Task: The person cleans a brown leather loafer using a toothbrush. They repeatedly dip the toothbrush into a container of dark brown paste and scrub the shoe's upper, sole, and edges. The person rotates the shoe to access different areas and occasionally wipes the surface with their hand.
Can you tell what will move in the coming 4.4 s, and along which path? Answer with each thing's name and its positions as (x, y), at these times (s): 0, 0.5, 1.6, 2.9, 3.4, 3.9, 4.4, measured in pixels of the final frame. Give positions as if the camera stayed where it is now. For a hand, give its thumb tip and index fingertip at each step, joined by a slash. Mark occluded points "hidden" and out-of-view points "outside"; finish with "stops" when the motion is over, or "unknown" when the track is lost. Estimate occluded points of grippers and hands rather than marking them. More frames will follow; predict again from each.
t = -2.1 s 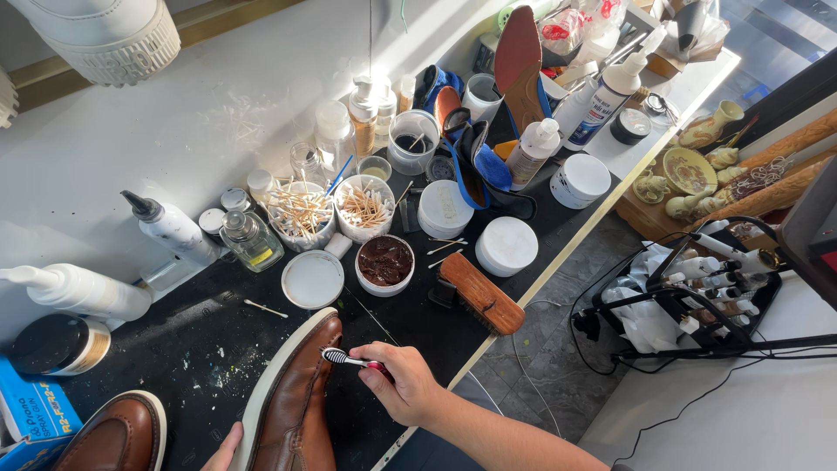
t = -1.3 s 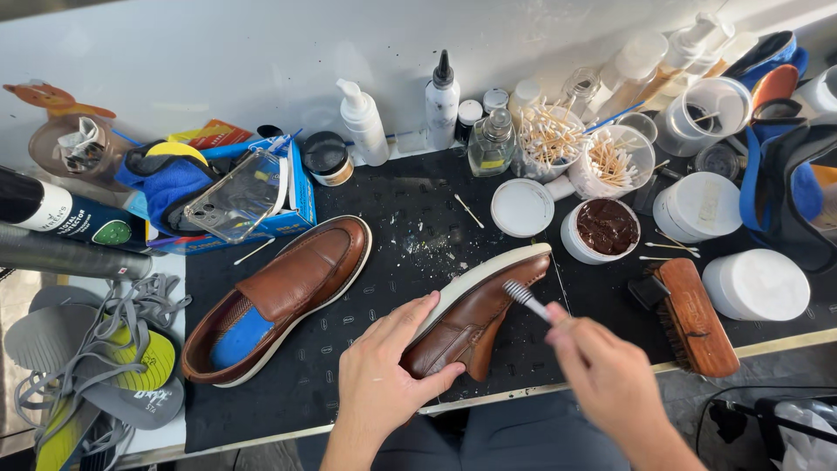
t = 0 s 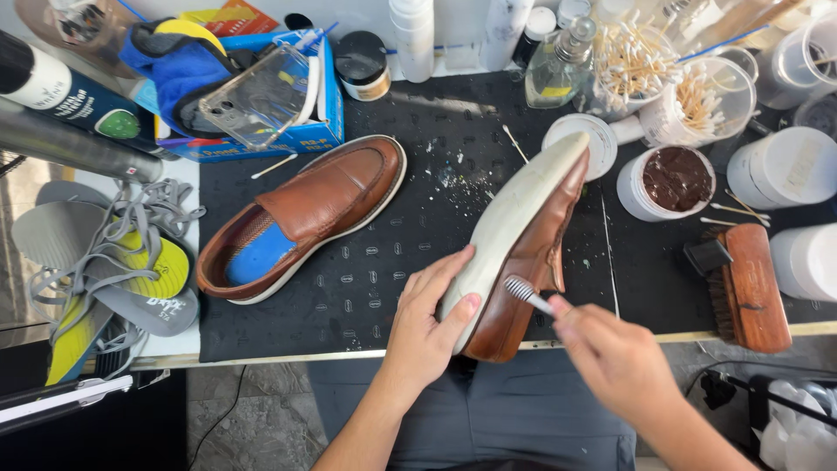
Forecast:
brown leather loafer with white sole: (517, 251) (522, 253) (521, 248) (513, 238) (483, 255) (482, 243) (480, 247)
pink and white toothbrush: (544, 305) (534, 351) (515, 356) (536, 348) (558, 376) (532, 365) (576, 300)
left hand: (476, 299)/(469, 252) (478, 297)/(473, 252) (480, 295)/(473, 250) (479, 295)/(468, 250) (501, 331)/(463, 292) (491, 313)/(484, 296) (286, 265)/(267, 261)
right hand: (561, 333)/(556, 317) (554, 361)/(541, 342) (546, 361)/(527, 342) (548, 358)/(543, 346) (562, 401)/(557, 369) (543, 385)/(537, 354) (565, 329)/(562, 302)

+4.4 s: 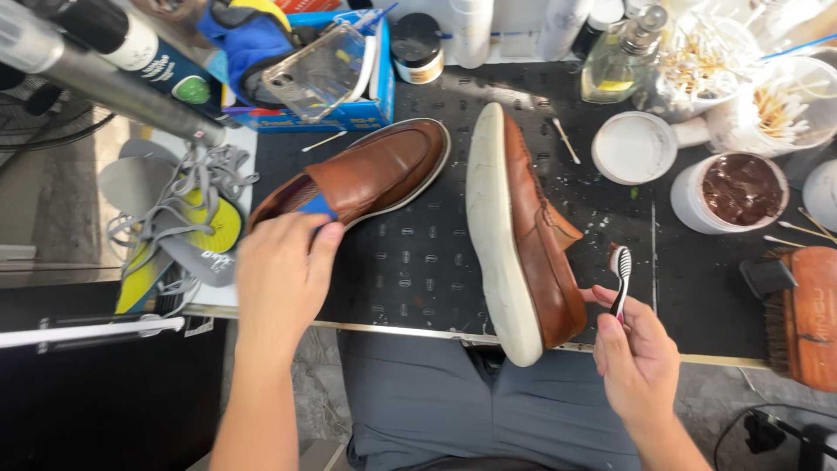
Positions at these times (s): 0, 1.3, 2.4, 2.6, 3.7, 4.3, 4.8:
brown leather loafer with white sole: (523, 235) (500, 212) (524, 210) (521, 210) (545, 211) (538, 210) (533, 212)
brown leather loafer with blue insole: (351, 183) (417, 208) (385, 227) (385, 227) (438, 227) (403, 211) (383, 210)
pink and white toothbrush: (620, 298) (572, 282) (613, 276) (603, 280) (638, 294) (627, 289) (598, 309)
left hand: (337, 228)/(320, 223) (276, 246)/(392, 209) (369, 324)/(293, 251) (414, 341)/(299, 283) (387, 304)/(396, 292) (390, 306)/(341, 267) (366, 315)/(278, 298)
right hand: (604, 326)/(605, 299) (551, 303)/(541, 266) (579, 299)/(581, 252) (571, 307)/(574, 258) (597, 310)/(603, 274) (594, 307)/(594, 275) (574, 319)/(568, 292)

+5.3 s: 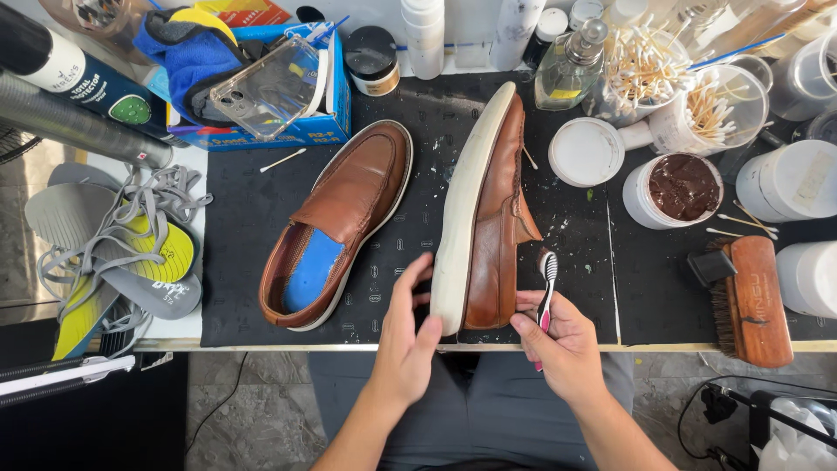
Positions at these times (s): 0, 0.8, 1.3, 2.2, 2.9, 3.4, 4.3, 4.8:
pink and white toothbrush: (545, 307) (704, 237) (730, 214) (534, 316) (522, 294) (523, 285) (518, 284) (509, 300)
left hand: (437, 318)/(422, 263) (441, 285)/(418, 227) (445, 289)/(400, 220) (445, 298)/(446, 246) (441, 301)/(442, 247) (444, 303)/(444, 250) (442, 295)/(441, 247) (440, 292)/(440, 247)
right hand: (520, 318)/(517, 295) (700, 262)/(713, 249) (734, 232)/(738, 224) (551, 321)/(551, 305) (530, 297)/(528, 290) (532, 290)/(528, 284) (527, 286)/(524, 280) (526, 286)/(524, 279)

